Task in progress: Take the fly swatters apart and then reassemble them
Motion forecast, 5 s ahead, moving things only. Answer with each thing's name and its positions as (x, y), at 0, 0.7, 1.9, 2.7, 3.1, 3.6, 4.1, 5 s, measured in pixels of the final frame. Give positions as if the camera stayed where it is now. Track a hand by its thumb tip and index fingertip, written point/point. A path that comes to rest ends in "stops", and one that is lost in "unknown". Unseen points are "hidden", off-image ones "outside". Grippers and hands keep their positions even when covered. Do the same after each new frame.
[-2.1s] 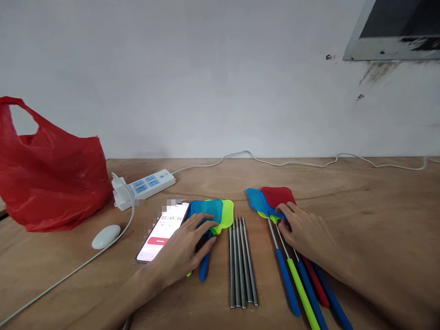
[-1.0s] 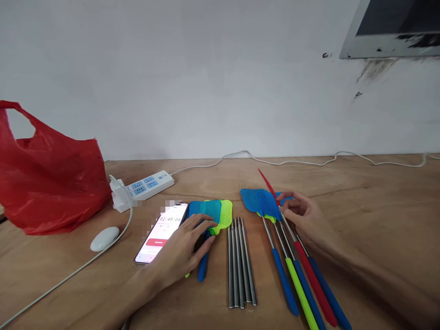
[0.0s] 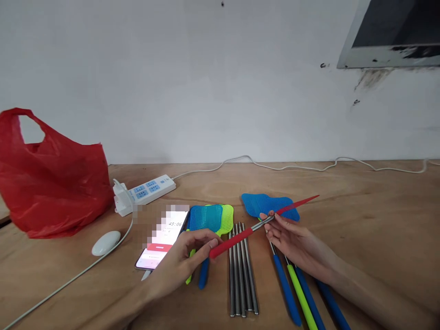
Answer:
red fly swatter head: (300, 203) (281, 210) (294, 227) (309, 242) (314, 240) (314, 244) (327, 234) (324, 222)
red handle grip: (230, 243) (213, 243) (225, 260) (226, 274) hidden hidden hidden (192, 248)
telescopic metal rod: (262, 223) (245, 228) (245, 255) (243, 269) (240, 267) (237, 276) (239, 266) (241, 244)
left hand: (221, 239)/(222, 254) (221, 242)/(216, 258) (229, 268)/(226, 270) (224, 273)/(215, 281) (216, 270)/(205, 282) (209, 280)/(198, 294) (200, 276)/(190, 291) (200, 250)/(191, 259)
right hand: (275, 215)/(271, 216) (288, 201)/(289, 190) (255, 251)/(258, 251) (253, 264)/(266, 274) (267, 263)/(274, 272) (256, 267)/(268, 271) (278, 258)/(287, 267) (299, 241)/(288, 248)

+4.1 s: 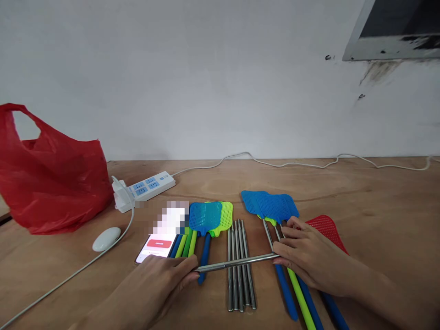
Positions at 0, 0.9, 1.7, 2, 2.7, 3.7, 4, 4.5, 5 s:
red fly swatter head: (326, 233) (323, 220) (297, 228) (303, 230) (305, 196) (250, 181) (243, 197) (231, 231) (223, 258)
red handle grip: hidden (190, 245) (220, 252) (224, 252) (195, 235) (195, 265) (195, 272) stops
telescopic metal rod: (237, 262) (239, 241) (239, 248) (246, 250) (258, 261) (284, 242) (291, 255) (306, 279) (288, 277)
left hand: (198, 272)/(189, 286) (198, 247)/(190, 255) (224, 255)/(217, 261) (221, 256)/(216, 262) (198, 238)/(188, 253) (208, 224)/(198, 239) (201, 222)/(206, 217) (195, 226)/(220, 216) (200, 243)/(210, 243)
right hand: (275, 255)/(284, 264) (298, 238)/(286, 245) (262, 245)/(262, 253) (253, 252)/(256, 249) (288, 229)/(270, 229) (265, 220)/(272, 220) (263, 223)/(260, 235) (265, 252)/(283, 270) (261, 266)/(284, 292)

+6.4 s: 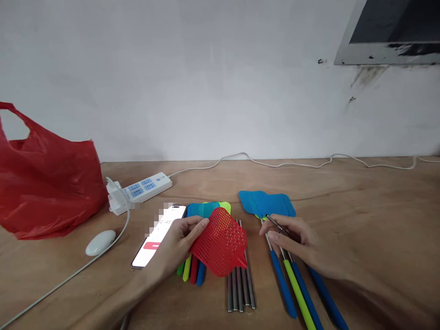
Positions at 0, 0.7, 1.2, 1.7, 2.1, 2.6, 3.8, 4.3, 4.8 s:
red fly swatter head: (220, 241) (229, 229) (211, 216) stops
telescopic metal rod: (285, 233) (295, 266) (296, 256) (299, 264) (307, 272) (273, 257) (255, 266) stops
left hand: (212, 221)/(208, 241) (217, 229)/(219, 222) (201, 213)/(205, 211) (209, 228)/(215, 223) (209, 230)/(215, 224) (213, 236)/(219, 234) (222, 271)/(226, 265) (223, 267)/(226, 262) (221, 259)/(225, 259)
right hand: (266, 231)/(261, 237) (268, 250)/(245, 240) (274, 212)/(278, 228) (275, 208)/(289, 236) (283, 222)/(306, 247) (270, 226)/(261, 212) (259, 265)/(251, 256) (261, 247)/(254, 248) (266, 235)/(262, 230)

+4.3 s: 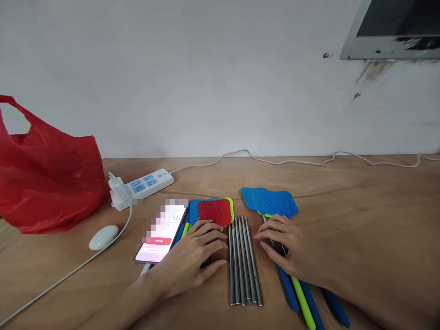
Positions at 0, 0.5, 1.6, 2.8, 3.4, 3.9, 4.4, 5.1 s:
blue fly swatter head: (256, 199) (256, 199) (252, 182) (299, 195) (278, 210) (294, 213) (313, 197) (318, 218)
blue handle grip: (289, 291) (289, 291) (310, 266) (230, 249) (216, 237) (216, 239) (211, 243) (204, 248)
telescopic metal rod: (265, 220) (268, 229) (274, 216) (259, 225) (243, 226) (239, 236) (241, 226) (241, 242)
left hand: (225, 262)/(229, 257) (224, 254)/(228, 254) (221, 248)/(227, 249) (231, 258)/(231, 258) (215, 238)/(207, 253) (221, 244)/(218, 246) (202, 235)/(191, 243) (210, 251)/(198, 260)
right hand: (264, 242)/(256, 244) (269, 232)/(264, 226) (274, 218)/(267, 215) (275, 223)/(257, 217) (280, 204)/(272, 179) (252, 238)/(258, 238) (284, 213)/(281, 221) (274, 237)/(274, 248)

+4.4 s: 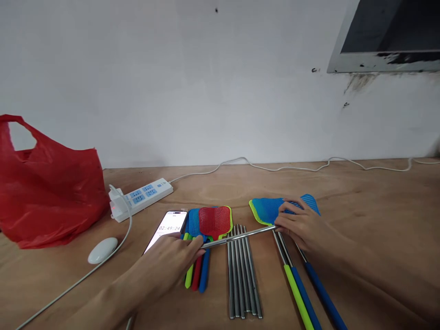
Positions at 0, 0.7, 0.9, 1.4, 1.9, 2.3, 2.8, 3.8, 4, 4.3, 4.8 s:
blue fly swatter head: (307, 205) (314, 226) (299, 235) (300, 237) (296, 230) (298, 234) (327, 223) (252, 189) (255, 183) (237, 210) (228, 245)
blue handle grip: (210, 254) (203, 259) (218, 262) (221, 264) (219, 263) (223, 265) (214, 267) (193, 272) stops
telescopic metal rod: (239, 236) (239, 252) (239, 258) (242, 261) (241, 257) (242, 260) (259, 232) (282, 264) (288, 265) (304, 265) (308, 280)
left hand: (201, 246)/(191, 255) (209, 262)/(197, 272) (221, 265)/(211, 273) (223, 269)/(215, 276) (218, 266)/(212, 273) (226, 269)/(218, 279) (202, 251)/(196, 274) (203, 235)/(187, 255) (210, 233)/(198, 249) (204, 229)/(208, 215) (207, 236)/(216, 231)
right hand: (281, 222)/(279, 229) (272, 246)/(272, 258) (253, 256)/(259, 267) (250, 262)/(249, 257) (257, 254)/(261, 258) (247, 258)/(256, 261) (277, 232)/(280, 238) (270, 231)/(262, 235) (266, 222)/(276, 225) (259, 226)/(258, 237) (257, 258)/(256, 283)

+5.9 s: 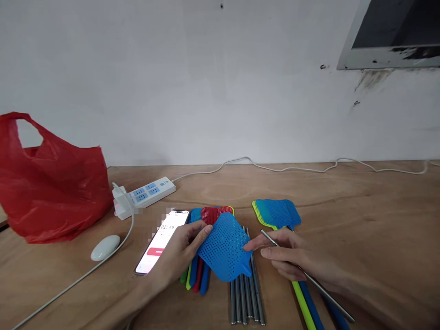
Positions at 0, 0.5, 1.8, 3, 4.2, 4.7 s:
blue fly swatter head: (225, 247) (227, 223) (207, 214) (210, 217) stops
telescopic metal rod: (307, 276) (297, 274) (279, 263) (266, 265) (259, 272) (259, 272)
left hand: (212, 226)/(207, 245) (217, 230)/(219, 227) (214, 244)/(218, 226) (207, 237)/(207, 235) (212, 242)/(214, 248) (213, 244)/(216, 250)
right hand: (257, 250)/(244, 248) (255, 240)/(240, 230) (264, 215)/(270, 238) (257, 240)/(256, 245) (275, 231)/(283, 239) (274, 232)/(287, 238)

